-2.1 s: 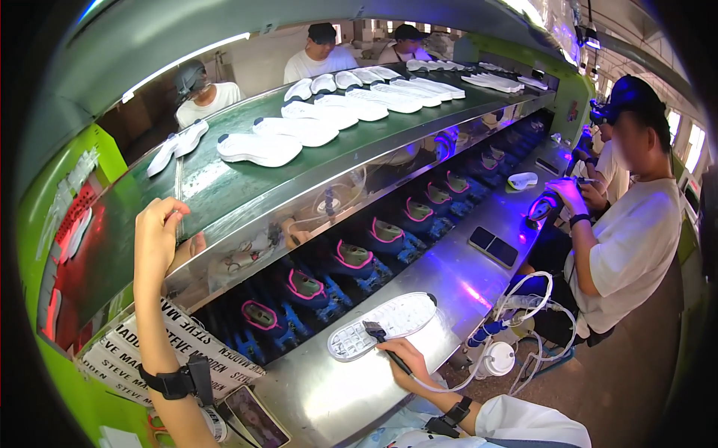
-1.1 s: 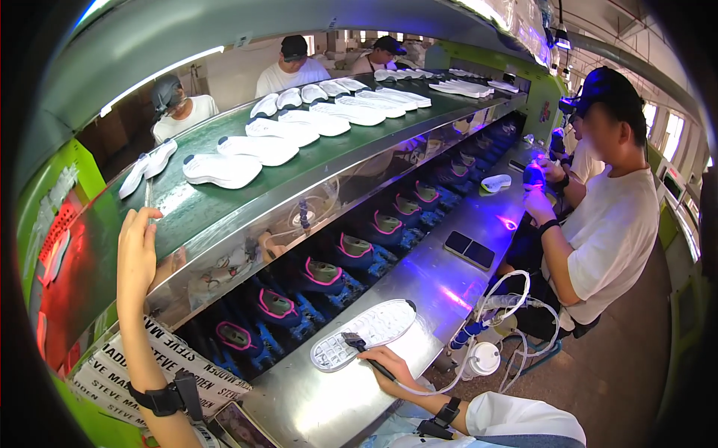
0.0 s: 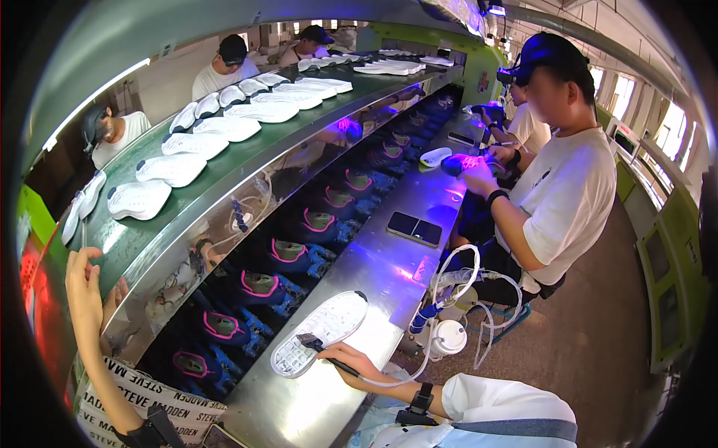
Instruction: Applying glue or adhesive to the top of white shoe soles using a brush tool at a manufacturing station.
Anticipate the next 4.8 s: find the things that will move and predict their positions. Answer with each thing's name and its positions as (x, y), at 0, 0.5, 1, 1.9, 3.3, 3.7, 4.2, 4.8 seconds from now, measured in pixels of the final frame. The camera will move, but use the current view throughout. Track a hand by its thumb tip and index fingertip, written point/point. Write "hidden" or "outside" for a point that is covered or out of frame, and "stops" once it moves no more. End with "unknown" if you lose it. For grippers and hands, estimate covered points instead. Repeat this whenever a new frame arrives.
black glue brush with hose: hidden (334, 354) (338, 351) (345, 342) hidden (355, 328) stops
left hand: (91, 270)/(94, 257) (94, 258)/(97, 253) (95, 257)/(99, 252) (112, 248)/(115, 246) (122, 237)/(124, 221) (120, 238)/(125, 224) (120, 239)/(125, 235) (116, 224)/(115, 206)

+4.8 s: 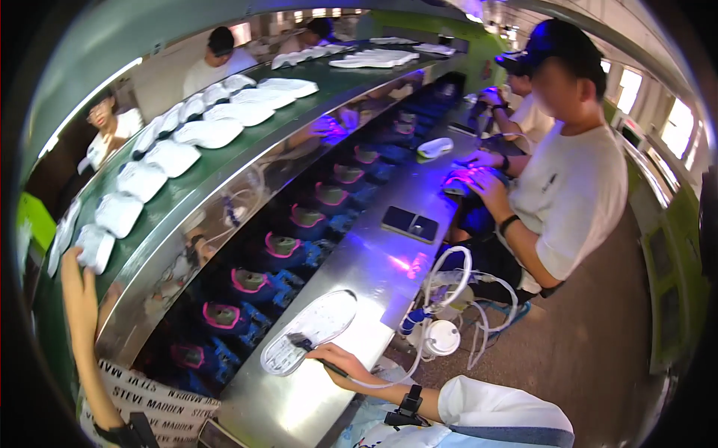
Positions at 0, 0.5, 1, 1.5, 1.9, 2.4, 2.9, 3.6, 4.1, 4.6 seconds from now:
black glue brush with hose: (323, 360) (329, 355) (329, 354) (338, 377) (307, 418) (294, 440) (313, 444) (282, 429) (307, 447) (322, 439)
white shoe sole: (94, 246) (92, 245) (78, 264) (234, 397) (251, 398) (263, 399) (279, 397) (260, 406) (238, 398) (276, 393)
left hand: (88, 271)/(85, 252) (121, 255)/(113, 242) (70, 264)/(66, 260) (238, 414)/(222, 378) (260, 406)/(248, 382) (247, 412)/(259, 390) (254, 392)/(276, 383) (248, 412)/(260, 388) (224, 407)/(244, 373) (259, 390)/(286, 380)
right hand: (325, 364)/(311, 355) (334, 358)/(319, 353) (326, 356)/(319, 348) (340, 389)/(325, 374) (313, 423)/(293, 410) (292, 440)/(275, 438) outside (282, 430)/(266, 426) outside/(292, 446) (314, 447)/(308, 446)

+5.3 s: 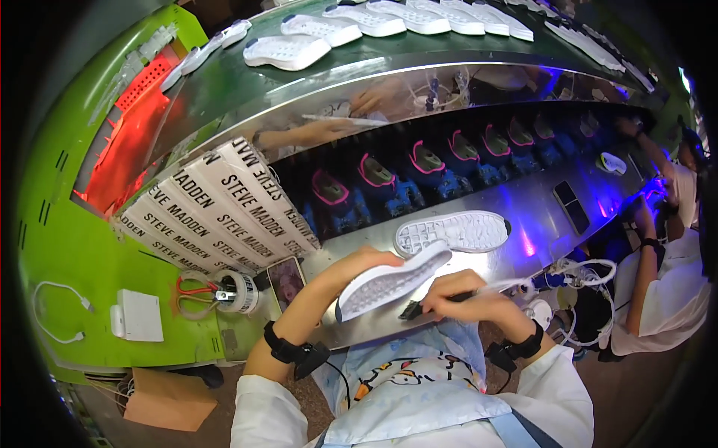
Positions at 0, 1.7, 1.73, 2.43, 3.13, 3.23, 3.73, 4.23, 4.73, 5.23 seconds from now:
black glue brush with hose: (440, 301) (420, 275) (416, 275) (341, 341) (387, 323) (379, 292) (348, 316) (367, 330) (396, 325) (401, 293)
white shoe sole: (393, 283) (122, 165) stops
white shoe sole: (286, 52) (201, 147) (206, 174) (340, 253) (326, 303) (341, 275) (326, 262) (349, 262) (358, 291) (232, 179)
left hand: (399, 256)/(408, 265) (170, 152)/(186, 141) (170, 182)/(190, 164) (318, 265)/(351, 261) (339, 271)/(353, 297) (321, 266)/(355, 250) (308, 263)/(347, 245) (325, 251)/(371, 255) (372, 274)/(386, 278) (211, 181)/(250, 159)
right hand: (433, 302)/(426, 306) (407, 289)/(401, 270) (407, 285)/(401, 267) (342, 350)/(329, 339) (383, 335)/(369, 330) (377, 307)/(366, 294) (340, 324)/(330, 312) (357, 335)/(351, 333) (382, 338)/(377, 336) (427, 293)/(404, 298)

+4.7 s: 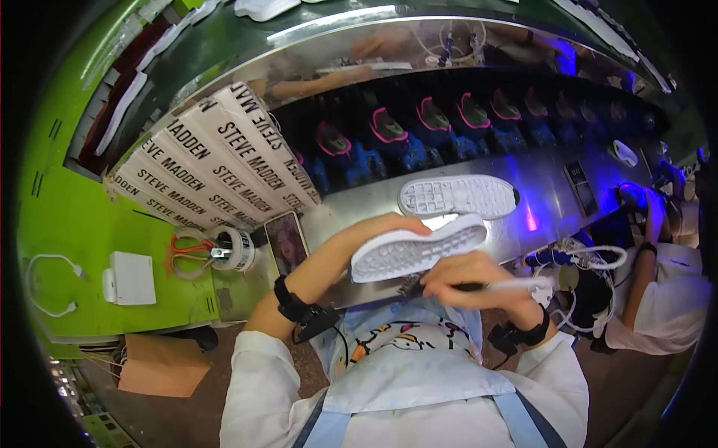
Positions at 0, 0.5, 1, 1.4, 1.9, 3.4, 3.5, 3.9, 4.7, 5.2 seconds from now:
black glue brush with hose: (451, 287) (488, 251) (481, 232) (499, 215) (447, 216) (375, 286) (376, 283) (398, 282) (408, 285) (454, 266)
white shoe sole: (417, 249) (273, 110) (117, 104) stops
white shoe sole: (267, 7) (267, 7) (248, 13) (289, 143) (400, 225) (365, 219) (362, 216) (362, 195) (429, 228) (410, 236)
left hand: (427, 231)/(434, 236) (254, 108)/(308, 86) (245, 13)/(228, 30) (251, 170)/(276, 129) (371, 234)/(400, 222) (345, 222)/(383, 204) (340, 222)/(379, 202) (332, 195)/(383, 177) (414, 223)/(430, 222) (413, 207)/(423, 222)
right hand: (436, 300)/(429, 298) (517, 253)/(487, 257) (475, 246)/(480, 229) (494, 231)/(501, 209) (443, 224)/(442, 205) (381, 264)/(376, 251) (379, 272)/(373, 257) (385, 277)/(379, 276) (397, 289)/(394, 286) (444, 272)/(438, 270)

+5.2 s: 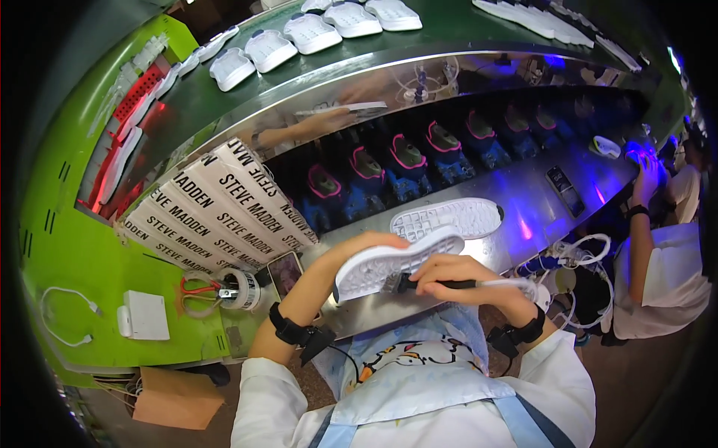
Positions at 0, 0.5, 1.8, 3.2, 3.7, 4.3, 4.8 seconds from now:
black glue brush with hose: (441, 284) (484, 235) (417, 267) (402, 270) (401, 296) (449, 286) (463, 253)
white shoe sole: (398, 263) (195, 123) (131, 148) stops
white shoe sole: (232, 68) (232, 68) (383, 258) (367, 244) (378, 223) (402, 265) (270, 160)
left hand: (399, 237)/(410, 249) (180, 163)/(201, 131) (349, 264)/(386, 257) (339, 247)/(375, 225) (352, 221)/(401, 216) (416, 247)/(422, 251) (281, 157)/(313, 140)
right hand: (432, 291)/(427, 289) (516, 227)/(491, 236) (404, 275)/(399, 262) (391, 275)/(384, 260) (390, 302)/(386, 299) (437, 292)/(431, 294) (484, 261)/(470, 271)

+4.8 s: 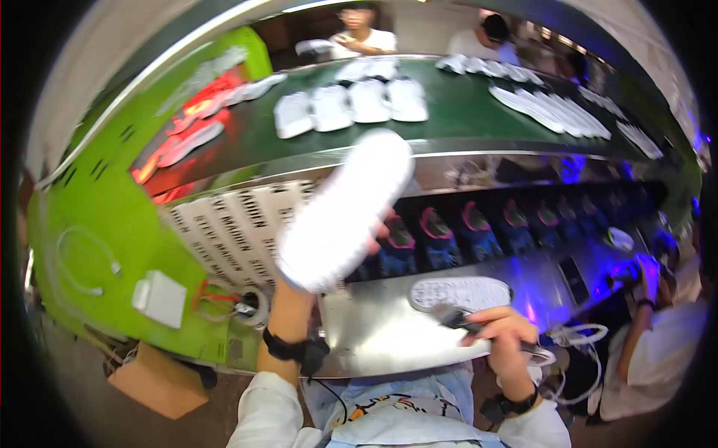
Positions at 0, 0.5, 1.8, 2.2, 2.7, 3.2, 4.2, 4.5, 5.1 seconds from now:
black glue brush with hose: (480, 323) (482, 323) (403, 356) (411, 359) (435, 312) (419, 348) (474, 358) (485, 339) (501, 321)
white shoe sole: (344, 211) (176, 156) stops
white shoe sole: (294, 114) (281, 118) (385, 286) (404, 343) (402, 309) (401, 287) (434, 335) (386, 248) (200, 146)
left hand: (347, 208)/(375, 200) (266, 128)/(251, 127) (357, 290)/(399, 294) (421, 327)/(421, 335) (373, 305)/(412, 297) (375, 282)/(421, 277) (448, 321)/(447, 326) (358, 239)/(392, 239) (262, 126)/(259, 130)
right hand: (496, 331)/(483, 338) (476, 333)/(482, 317) (402, 365)/(394, 351) (410, 367)/(401, 360) (423, 328)/(422, 315) (406, 346)/(398, 348) (469, 356)/(466, 359) (499, 336)/(483, 344) (490, 327)/(498, 316)

